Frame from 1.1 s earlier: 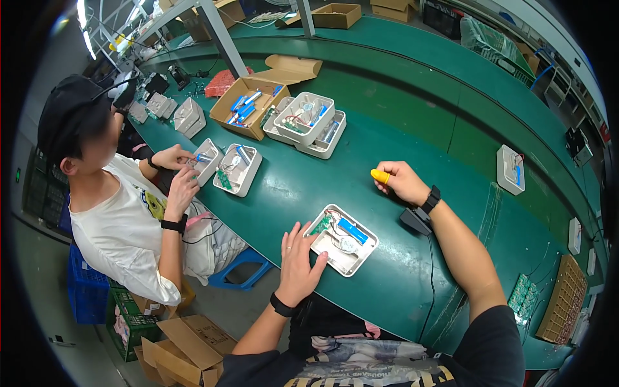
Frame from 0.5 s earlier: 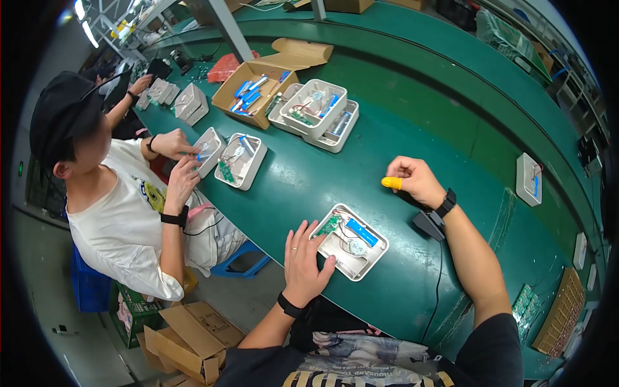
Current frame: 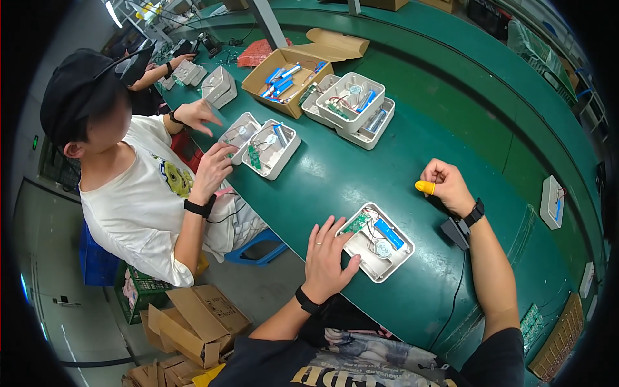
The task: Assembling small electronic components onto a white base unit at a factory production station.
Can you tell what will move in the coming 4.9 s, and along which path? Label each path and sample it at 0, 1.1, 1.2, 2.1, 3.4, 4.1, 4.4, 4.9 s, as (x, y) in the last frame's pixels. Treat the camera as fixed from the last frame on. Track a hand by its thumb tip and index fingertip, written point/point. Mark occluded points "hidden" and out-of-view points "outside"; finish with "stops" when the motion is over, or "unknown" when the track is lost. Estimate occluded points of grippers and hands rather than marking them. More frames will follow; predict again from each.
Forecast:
black power cable with barrel plug: (428, 195) (424, 190) (424, 192) (426, 188) (427, 190) (425, 192) (422, 189) (442, 185)
right hand: (418, 185)/(426, 182) (417, 181)/(421, 176) (417, 182)/(420, 178) (420, 179)/(421, 175) (420, 177)/(418, 173) (414, 180)/(410, 173) (415, 181)/(411, 177) (436, 175)/(438, 179)

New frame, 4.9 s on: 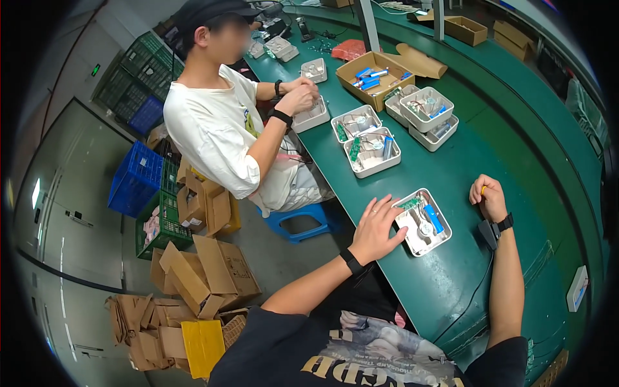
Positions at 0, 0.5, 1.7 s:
black power cable with barrel plug: (481, 199) (469, 191) (470, 193)
right hand: (478, 190)/(479, 193) (469, 177)/(463, 178) (468, 179)/(463, 180)

